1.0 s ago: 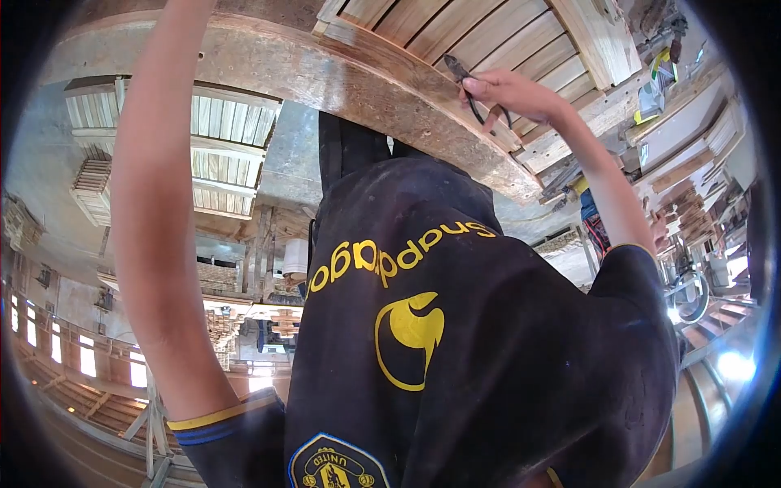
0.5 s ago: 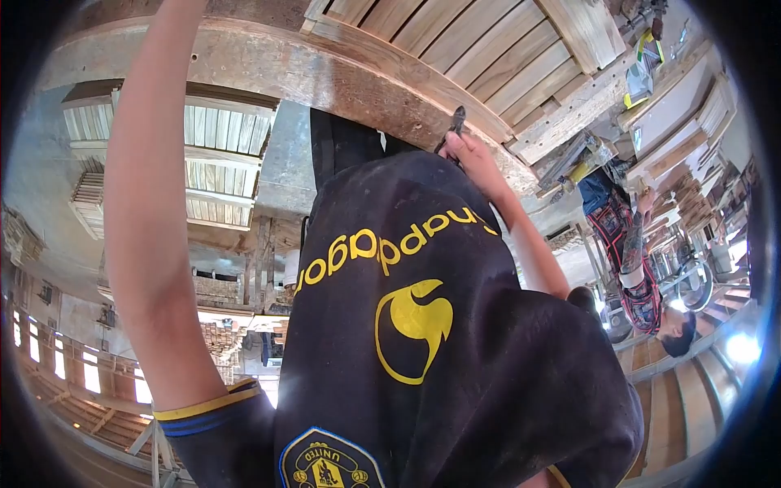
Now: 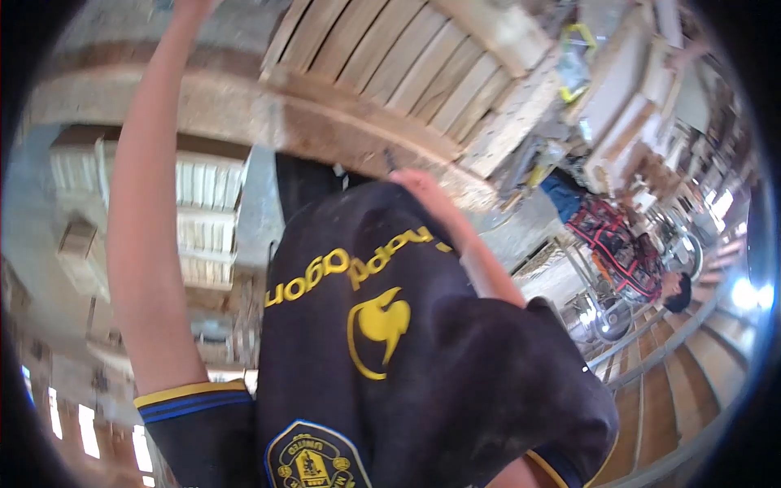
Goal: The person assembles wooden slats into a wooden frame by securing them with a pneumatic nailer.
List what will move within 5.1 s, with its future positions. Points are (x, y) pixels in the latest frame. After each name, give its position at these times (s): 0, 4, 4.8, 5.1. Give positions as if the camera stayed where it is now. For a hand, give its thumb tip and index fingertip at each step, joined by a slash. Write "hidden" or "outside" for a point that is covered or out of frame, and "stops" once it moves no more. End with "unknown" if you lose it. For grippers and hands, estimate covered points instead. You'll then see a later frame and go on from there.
black-handled cutting pliers: (392, 163) outside stops
wooden-handled hammer: hidden (491, 66) outside outside
black-handled toggle clamp: hidden (571, 3) outside outside
right hand: (395, 176)/(391, 191) (502, 57)/(504, 55) (582, 25)/(566, 17) unknown

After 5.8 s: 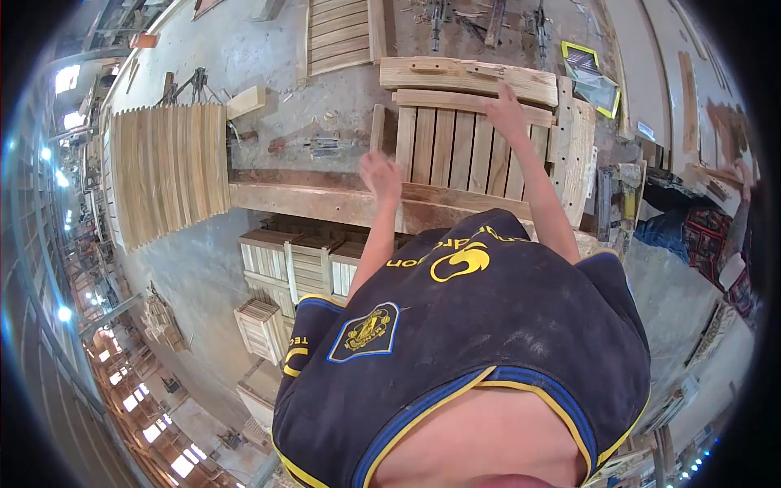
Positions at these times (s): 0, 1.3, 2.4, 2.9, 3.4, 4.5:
slatted wooden panel: (464, 149) (121, 246) (111, 219) (110, 214) (103, 234) hidden
left hand: (389, 163)/(375, 150) (132, 288)/(134, 282) (127, 244)/(122, 253) (126, 244)/(122, 253) (136, 263)/(133, 269) (361, 57)/(343, 31)
right hand: (486, 102)/(502, 81) (108, 167)/(118, 154) (100, 99)/(112, 103) (105, 83)/(116, 90) (208, 94)/(216, 96) (401, 45)/(408, 53)

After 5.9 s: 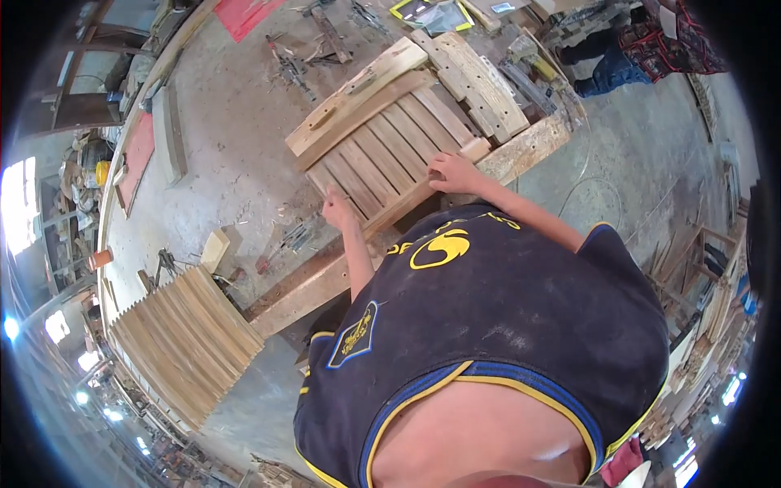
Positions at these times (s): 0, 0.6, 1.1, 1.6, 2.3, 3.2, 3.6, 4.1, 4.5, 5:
pneumatic nail gun: (532, 71) (532, 71) (532, 71) (532, 71) (532, 71) (532, 71) (532, 71) (527, 74) (503, 72) (450, 80)
red-handled toggle clamp: (289, 66) (289, 66) (289, 66) (289, 66) (289, 66) (293, 64) (296, 63) (297, 80) hidden hidden
black-handled toggle clamp: (366, 15) hidden hidden hidden hidden (378, 27) (376, 30) (390, 39) hidden hidden
short wooden spacer stick: hidden (323, 186) (332, 184) (341, 195) stops
left hand: (330, 184)/(339, 198) (354, 195)/(345, 205) (355, 205)/(343, 202) (246, 262)/(257, 256) (317, 202)/(313, 211) (254, 66)/(277, 69) (277, 72)/(292, 78) (304, 208)/(305, 216) (297, 202)/(298, 210) (288, 207)/(293, 213)
right hand: (432, 182)/(435, 172) (438, 159)/(440, 158) (437, 153)/(442, 152) (438, 151)/(444, 151) (436, 149)/(441, 151) (348, 3)/(356, 10) (371, 26)/(375, 25) (532, 72)/(538, 67) (490, 58)/(496, 65) (443, 72)/(450, 78)

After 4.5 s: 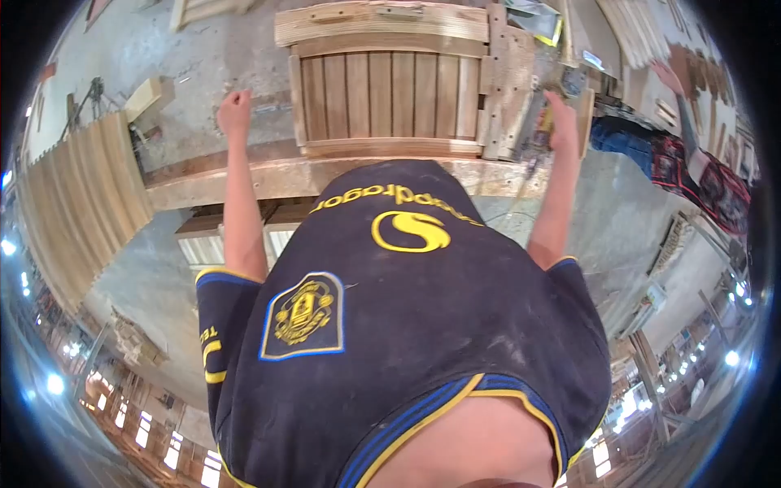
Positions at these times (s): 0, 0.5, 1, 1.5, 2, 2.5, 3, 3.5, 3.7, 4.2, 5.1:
pneumatic nail gun: (547, 116) (496, 81) (494, 80) (451, 69) (395, 57) (343, 57) (352, 101) (332, 170) (341, 170) (385, 167) (471, 168)
right hand: (547, 93)/(545, 101) (495, 67)/(496, 76) (491, 67)/(494, 78) (442, 58)/(446, 66) (387, 48)/(396, 55) (334, 48)/(342, 54) (343, 118)/(355, 112) (337, 185)/(338, 163) (347, 184)/(343, 159) (398, 183)/(388, 157) (473, 187)/(474, 161)

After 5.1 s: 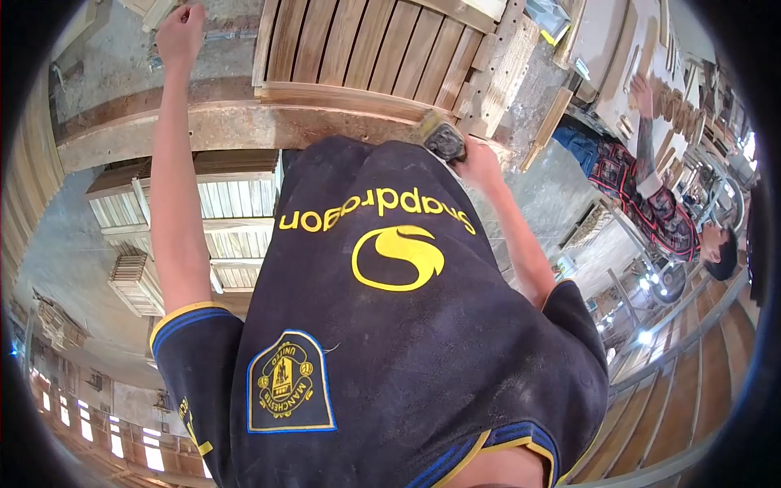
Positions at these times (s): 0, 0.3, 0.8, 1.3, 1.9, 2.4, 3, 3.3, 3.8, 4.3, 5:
slatted wooden panel: (366, 46) (366, 46) (366, 46) (366, 46) (366, 46) (366, 46) (383, 32) (375, 4) hidden hidden hidden
pneumatic nail gun: (444, 139) (463, 139) (500, 138) (528, 108) (533, 117) stops
short wooden spacer stick: (264, 43) (264, 43) (264, 43) (264, 43) (264, 43) (264, 11) (246, 32) stops
left hand: (199, 3)/(197, 10) (200, 5)/(197, 14) (192, 9)/(190, 16) outside outside (264, 51)/(247, 32) (325, 58)/(310, 59) (235, 87)/(242, 62) unknown
right hand: (451, 162)/(456, 135) (466, 162)/(474, 145) (496, 152)/(499, 152) (540, 79)/(538, 80) unknown

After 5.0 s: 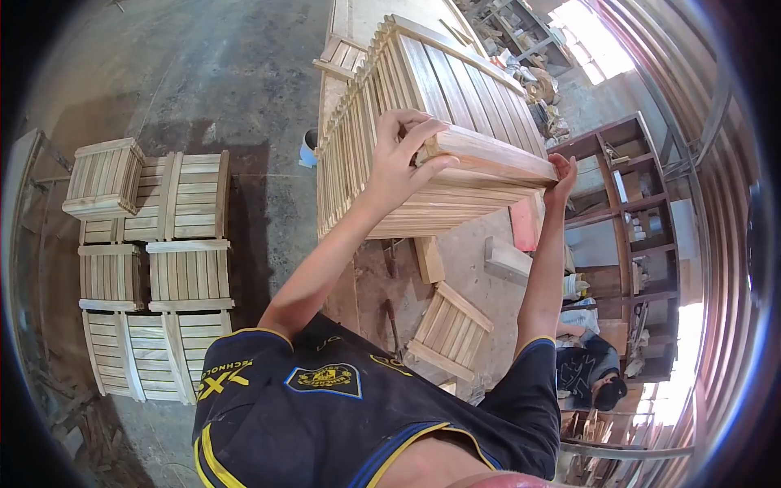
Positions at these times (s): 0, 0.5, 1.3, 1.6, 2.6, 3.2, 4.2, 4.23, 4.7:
slatted wooden panel: (470, 104) (474, 106) (486, 121) (486, 121) hidden hidden hidden hidden hidden
slatted wooden panel: (449, 332) (449, 332) (449, 332) (451, 332) (451, 337) (410, 401) (404, 445) stops
short wooden spacer stick: (408, 407) (408, 407) (408, 407) (408, 407) (408, 407) hidden (399, 388) (397, 386) (386, 391)
left hand: (452, 160)/(441, 127) (431, 64)/(410, 40) (402, 136)/(399, 117) (446, 361)/(451, 344) (438, 374)/(459, 370) (427, 382)/(414, 379) (393, 409)/(396, 401) (392, 408)/(395, 400) (405, 341)/(400, 338)
right hand: (573, 158)/(555, 156) (570, 169)/(551, 158) (510, 275)/(499, 272) (397, 432)/(391, 430) (446, 401)/(436, 399) (416, 449)/(415, 445) (393, 470)/(393, 471) stops

